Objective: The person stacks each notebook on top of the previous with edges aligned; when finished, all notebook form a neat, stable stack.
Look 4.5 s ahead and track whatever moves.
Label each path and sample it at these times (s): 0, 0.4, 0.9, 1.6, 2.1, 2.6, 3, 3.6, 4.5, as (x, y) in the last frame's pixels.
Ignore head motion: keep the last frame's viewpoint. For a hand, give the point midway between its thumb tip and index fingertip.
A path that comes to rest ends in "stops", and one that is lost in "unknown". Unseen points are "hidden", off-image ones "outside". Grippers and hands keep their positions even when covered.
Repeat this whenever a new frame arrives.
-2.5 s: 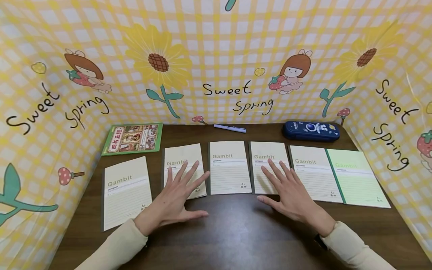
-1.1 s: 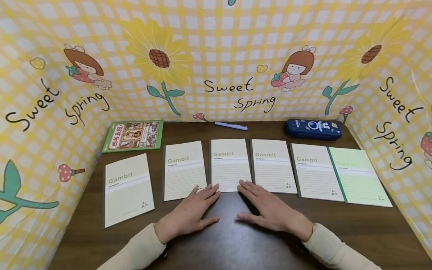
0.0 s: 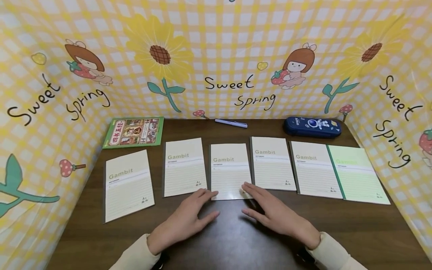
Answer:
cream Gambit notebook: (230, 171) (230, 171) (230, 171) (231, 171) (231, 171) (230, 170) (231, 169) (240, 163) (268, 160)
left hand: (211, 201) (200, 192) (199, 191) (197, 191) (202, 191) (201, 191) (202, 191) (211, 187) (239, 180)
right hand: (235, 196) (248, 191) (251, 190) (249, 187) (248, 186) (247, 186) (248, 185) (256, 183) (282, 178)

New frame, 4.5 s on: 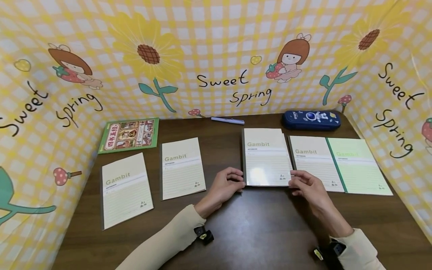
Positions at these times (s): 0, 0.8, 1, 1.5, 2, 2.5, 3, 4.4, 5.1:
left hand: (237, 179) (247, 178) (246, 179) (246, 178) (245, 178) (235, 178) (208, 176) (160, 180) (153, 180)
right hand: (281, 175) (290, 173) (288, 175) (285, 178) (283, 175) (263, 174) (241, 175) (206, 180) (202, 182)

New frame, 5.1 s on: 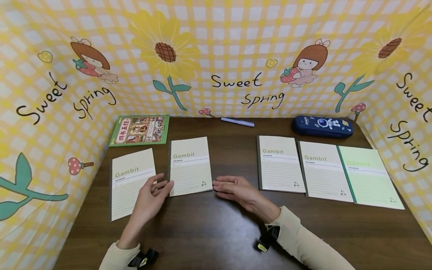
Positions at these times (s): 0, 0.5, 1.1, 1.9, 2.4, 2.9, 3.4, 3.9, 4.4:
cream Gambit notebook: (190, 165) (191, 166) (196, 167) (201, 167) (207, 166) (219, 165) (232, 164) (241, 163) (252, 162)
left hand: (162, 177) (159, 178) (168, 184) (174, 185) (181, 184) (193, 182) (205, 181) (215, 181) (225, 177)
right hand: (210, 182) (209, 178) (213, 179) (217, 181) (224, 179) (237, 179) (248, 178) (257, 177) (267, 177)

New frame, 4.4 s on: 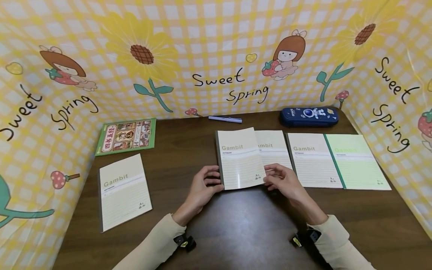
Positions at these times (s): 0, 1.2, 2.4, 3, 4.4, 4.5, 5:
cream Gambit notebook: (240, 158) (264, 156) (272, 156) stops
left hand: (215, 176) (237, 171) (245, 171) (246, 172) (190, 173) (185, 173) (157, 174)
right hand: (256, 173) (278, 169) (286, 171) (286, 171) (221, 177) (217, 179) (199, 183)

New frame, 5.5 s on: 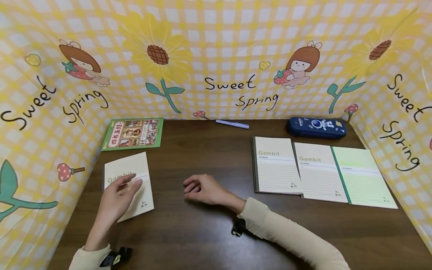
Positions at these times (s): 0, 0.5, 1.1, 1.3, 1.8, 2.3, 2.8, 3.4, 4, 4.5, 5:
cream Gambit notebook: (128, 187) (128, 187) (128, 187) (128, 187) (128, 189) (131, 190) (135, 192) (152, 185) (173, 178) (196, 172) (216, 169)
left hand: (133, 177) (109, 181) (93, 190) (91, 192) (91, 197) (100, 206) (107, 207) (125, 203) (146, 195) (168, 189) (188, 185)
right hand: (177, 189) (158, 192) (148, 194) (148, 195) (149, 193) (150, 197) (155, 199) (170, 194) (191, 188) (212, 184) (231, 181)

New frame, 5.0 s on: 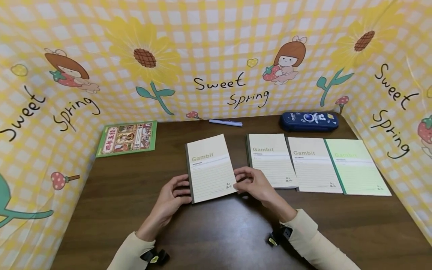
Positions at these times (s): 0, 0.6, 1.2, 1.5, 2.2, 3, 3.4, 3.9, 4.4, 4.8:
cream Gambit notebook: (211, 168) (230, 162) (251, 159) (261, 158) (273, 158) stops
left hand: (183, 186) (202, 178) (222, 172) (232, 171) (246, 170) (245, 171) (246, 171) (247, 165) (270, 180) (293, 198)
right hand: (226, 179) (245, 176) (265, 173) (274, 172) (285, 171) (284, 172) (283, 173) (287, 169) (302, 173) (312, 180)

